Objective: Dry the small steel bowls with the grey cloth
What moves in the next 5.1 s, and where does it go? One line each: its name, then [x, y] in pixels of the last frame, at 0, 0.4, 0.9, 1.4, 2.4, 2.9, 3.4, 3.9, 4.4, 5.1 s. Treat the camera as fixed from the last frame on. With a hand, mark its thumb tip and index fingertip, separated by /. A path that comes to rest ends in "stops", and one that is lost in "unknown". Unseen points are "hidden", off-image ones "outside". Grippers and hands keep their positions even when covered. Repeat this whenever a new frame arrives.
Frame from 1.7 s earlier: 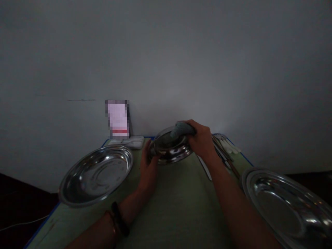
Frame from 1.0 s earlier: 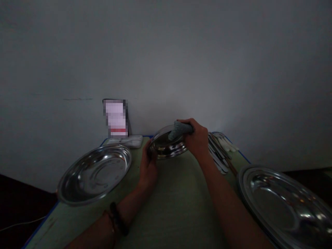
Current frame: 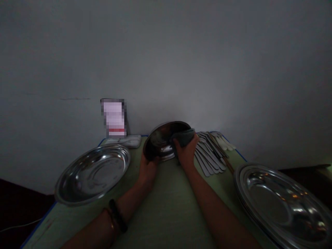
grey cloth: [183, 138] [182, 141] [181, 143] [190, 124] [187, 121] [176, 144] [182, 142] [183, 143] [183, 143] [170, 134]
left hand: [159, 157]/[152, 142] [159, 156]/[155, 142] [158, 156]/[154, 143] [169, 161]/[164, 150] [161, 154]/[159, 149] [163, 160]/[148, 139] [163, 163]/[152, 143] [155, 156]/[147, 142] [155, 156]/[149, 141] [157, 152]/[150, 139]
right hand: [175, 139]/[192, 131] [178, 139]/[185, 136] [179, 139]/[181, 139] [186, 128]/[184, 125] [181, 127]/[181, 123] [174, 141]/[175, 140] [179, 138]/[179, 139] [179, 138]/[180, 138] [180, 138]/[180, 139] [186, 136]/[168, 127]

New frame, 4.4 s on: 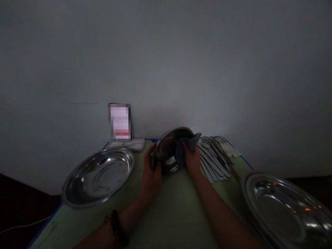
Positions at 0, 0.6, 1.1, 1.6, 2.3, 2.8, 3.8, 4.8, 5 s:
small steel bowl: [171, 150] [173, 149] [170, 147] [172, 143] [171, 154] [169, 146] stops
grey cloth: [187, 147] [175, 138] [188, 133] [191, 139] [174, 136] [185, 146] stops
left hand: [159, 159]/[154, 144] [161, 155]/[155, 143] [158, 151]/[157, 147] [165, 158]/[162, 149] [163, 156]/[162, 152] stops
right hand: [184, 142]/[184, 142] [190, 140]/[173, 131] [186, 139]/[185, 130] [189, 140]/[191, 138] [184, 137]/[174, 128] [182, 144]/[182, 147] [182, 145]/[186, 143] stops

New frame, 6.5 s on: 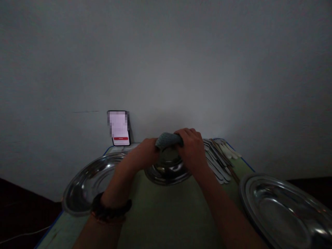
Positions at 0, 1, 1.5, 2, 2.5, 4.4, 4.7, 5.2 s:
small steel bowl: [168, 165] [164, 138] [166, 143] [177, 145] [167, 133] [164, 127] [180, 139] [150, 127]
grey cloth: [168, 140] [189, 125] [171, 131] [166, 137] [172, 143] [172, 134] [178, 126] [148, 149]
left hand: [158, 150]/[165, 150] [144, 128]/[152, 139] [155, 126]/[163, 125] [157, 127]/[174, 129] [157, 127]/[157, 112] [153, 123]/[152, 109] [156, 121]/[170, 117] [128, 113]/[132, 118]
right hand: [177, 140]/[172, 138] [189, 124]/[197, 117] [177, 130]/[177, 118] [161, 139]/[165, 127] [174, 146]/[168, 141] [163, 142]/[170, 128] [166, 132]/[176, 113] [140, 156]/[135, 141]

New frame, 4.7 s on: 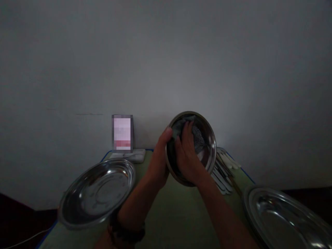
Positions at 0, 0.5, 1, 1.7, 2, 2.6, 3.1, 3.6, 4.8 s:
small steel bowl: [190, 148] [162, 135] [167, 134] [188, 171] [184, 181] [165, 132] [163, 130] [185, 148] [192, 146]
grey cloth: [188, 134] [159, 156] [178, 139] [194, 134] [188, 136] [180, 143] [167, 147] [178, 132] [189, 128]
left hand: [170, 130]/[182, 125] [142, 120]/[146, 125] [149, 119]/[158, 112] [177, 136]/[187, 144] [178, 140]/[184, 148] [147, 120]/[157, 119] [142, 121]/[153, 119] [161, 126]/[174, 130] [171, 127]/[181, 126]
right hand: [176, 140]/[185, 121] [153, 164]/[145, 148] [175, 148]/[183, 129] [190, 135]/[193, 124] [184, 138]/[185, 129] [166, 149]/[171, 140] [162, 156]/[162, 155] [169, 141]/[172, 123] [181, 138]/[183, 123]

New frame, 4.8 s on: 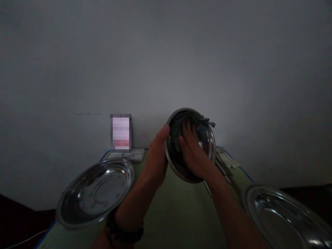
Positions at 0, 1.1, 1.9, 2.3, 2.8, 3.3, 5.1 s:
small steel bowl: [190, 145] [169, 142] [159, 166] [159, 169] [172, 141] [176, 145] [162, 166]
grey cloth: [187, 127] [188, 128] [168, 151] [180, 160] [199, 152] [214, 145] [193, 156]
left hand: [169, 126]/[179, 125] [145, 120]/[151, 127] [161, 133]/[160, 150] [163, 137]/[156, 157] [140, 122]/[145, 130] [150, 130]/[153, 137] [147, 133]/[147, 139]
right hand: [179, 137]/[181, 122] [192, 135]/[186, 141] [170, 139]/[167, 136] [172, 137]/[171, 136] unknown

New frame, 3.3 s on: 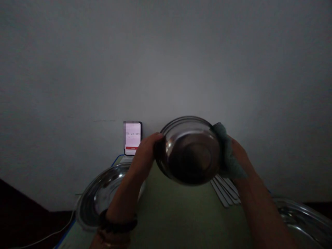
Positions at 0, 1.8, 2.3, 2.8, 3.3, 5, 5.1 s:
small steel bowl: [189, 151] [176, 171] [174, 152] [178, 154] [172, 156] [168, 159] [170, 159]
grey cloth: [227, 151] [206, 162] [210, 156] [222, 148] [237, 137] [269, 112] [213, 114]
left hand: [163, 135]/[166, 142] [161, 139]/[161, 144] [147, 127]/[151, 131] [158, 133]/[159, 142] [165, 132]/[164, 146] stops
right hand: [216, 130]/[201, 133] [195, 137]/[189, 149] [208, 131]/[196, 136] unknown

